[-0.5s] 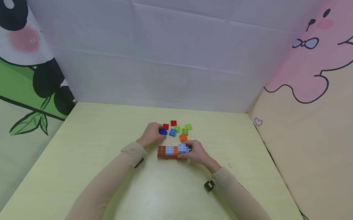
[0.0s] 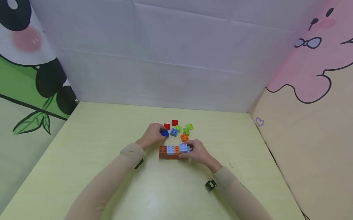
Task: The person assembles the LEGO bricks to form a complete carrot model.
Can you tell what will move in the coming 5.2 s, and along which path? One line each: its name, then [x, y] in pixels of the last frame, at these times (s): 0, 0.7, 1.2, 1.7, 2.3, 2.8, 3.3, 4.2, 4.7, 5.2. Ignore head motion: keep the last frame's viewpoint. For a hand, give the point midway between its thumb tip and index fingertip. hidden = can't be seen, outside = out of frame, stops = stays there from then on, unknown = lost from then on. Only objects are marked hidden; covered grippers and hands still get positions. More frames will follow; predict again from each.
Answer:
dark blue LEGO brick: [165, 133] [165, 138] [166, 144] [167, 146] stops
left hand: [161, 134] [163, 139] [164, 144] [164, 146] stops

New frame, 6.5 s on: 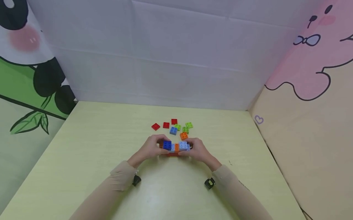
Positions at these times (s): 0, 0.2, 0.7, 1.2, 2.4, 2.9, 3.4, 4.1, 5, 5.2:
orange LEGO brick: [184, 136] [184, 136] [184, 136] [184, 136] [183, 137] [185, 138] [187, 135] [177, 138] [176, 144] [176, 144]
right hand: [175, 148] [174, 148] [174, 148] [178, 142] [178, 137] [181, 139] [181, 134] [170, 138] [169, 145] [169, 145]

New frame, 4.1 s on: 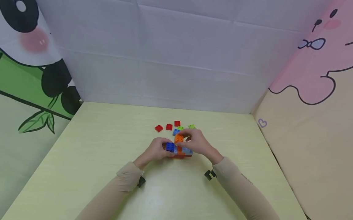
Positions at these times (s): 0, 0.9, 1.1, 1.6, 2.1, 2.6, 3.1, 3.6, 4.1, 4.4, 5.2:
orange LEGO brick: [179, 139] [178, 146] stops
right hand: [172, 139] [171, 147] stops

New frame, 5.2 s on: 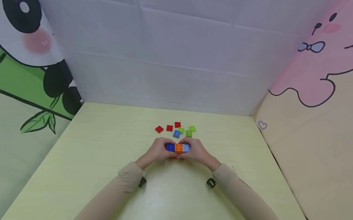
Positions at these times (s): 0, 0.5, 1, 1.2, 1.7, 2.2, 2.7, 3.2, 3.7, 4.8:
lime green LEGO brick: [189, 133] [189, 133] [189, 133] [189, 133] [189, 134] [189, 137] [190, 135] [187, 137] [185, 142] [184, 145]
right hand: [172, 150] [181, 139] [185, 134] [184, 133] [182, 134] [182, 137] [183, 135] [180, 137] [178, 143] [176, 146]

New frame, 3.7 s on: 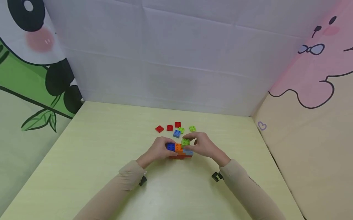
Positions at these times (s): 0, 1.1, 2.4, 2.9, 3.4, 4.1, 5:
left hand: [173, 149] [173, 149] [173, 149] [173, 149] [173, 148] [172, 135] [173, 132]

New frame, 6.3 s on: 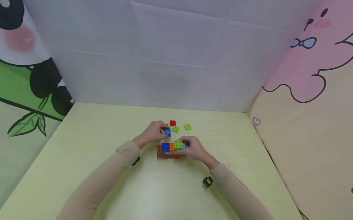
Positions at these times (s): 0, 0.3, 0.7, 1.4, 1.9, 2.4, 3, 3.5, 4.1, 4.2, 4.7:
sky blue LEGO brick: [167, 131] [165, 132] [166, 135] [169, 142] [170, 143] stops
left hand: [165, 132] [163, 133] [164, 136] [167, 143] [168, 145] stops

